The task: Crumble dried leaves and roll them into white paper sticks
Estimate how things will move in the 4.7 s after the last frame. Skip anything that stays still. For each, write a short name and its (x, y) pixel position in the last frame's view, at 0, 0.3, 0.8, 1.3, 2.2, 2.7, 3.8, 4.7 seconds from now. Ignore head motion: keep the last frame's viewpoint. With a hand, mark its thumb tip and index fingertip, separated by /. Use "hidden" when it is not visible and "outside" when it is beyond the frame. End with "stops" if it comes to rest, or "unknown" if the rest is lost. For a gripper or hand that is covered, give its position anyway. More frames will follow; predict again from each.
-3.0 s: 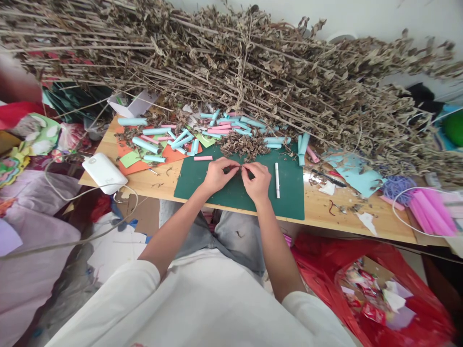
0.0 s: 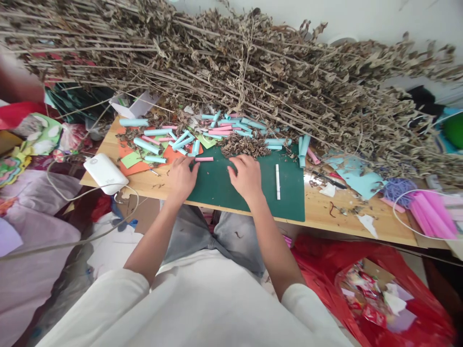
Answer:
pink paper tube: (204, 159) (203, 160) (235, 168) (237, 170) (232, 168) (208, 162) (207, 154) hidden
pinch of dried leaves: hidden hidden hidden hidden hidden hidden (236, 158) (248, 149)
left hand: (196, 163)/(195, 159) (197, 163)/(197, 160) (231, 168)/(230, 160) (235, 170)/(233, 165) (227, 168)/(226, 161) (208, 166)/(209, 164) (206, 160)/(203, 158) (227, 160)/(227, 150)
right hand: (230, 167)/(229, 160) (209, 161)/(209, 159) (235, 173)/(235, 172) (236, 174)/(236, 174) (235, 171)/(234, 169) (211, 162)/(209, 152) (235, 160)/(235, 155) (249, 144)/(251, 144)

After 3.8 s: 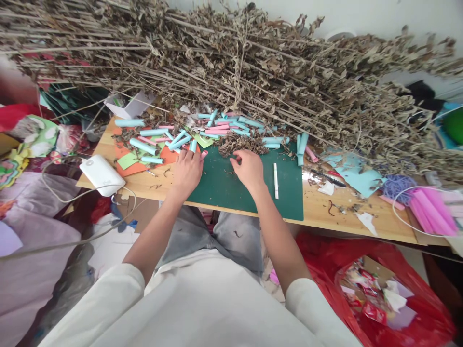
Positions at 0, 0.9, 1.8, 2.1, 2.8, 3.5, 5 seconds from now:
pinch of dried leaves: (234, 157) (246, 148) (236, 173) stops
left hand: (203, 160)/(201, 158) (224, 160)/(224, 150) (235, 174)/(234, 170) (232, 172)/(232, 170) stops
right hand: (233, 159)/(232, 155) (246, 143)/(248, 143) (237, 177)/(235, 172) (239, 174)/(237, 168) (237, 174)/(233, 173) (243, 171)/(239, 172) (240, 173)/(236, 168)

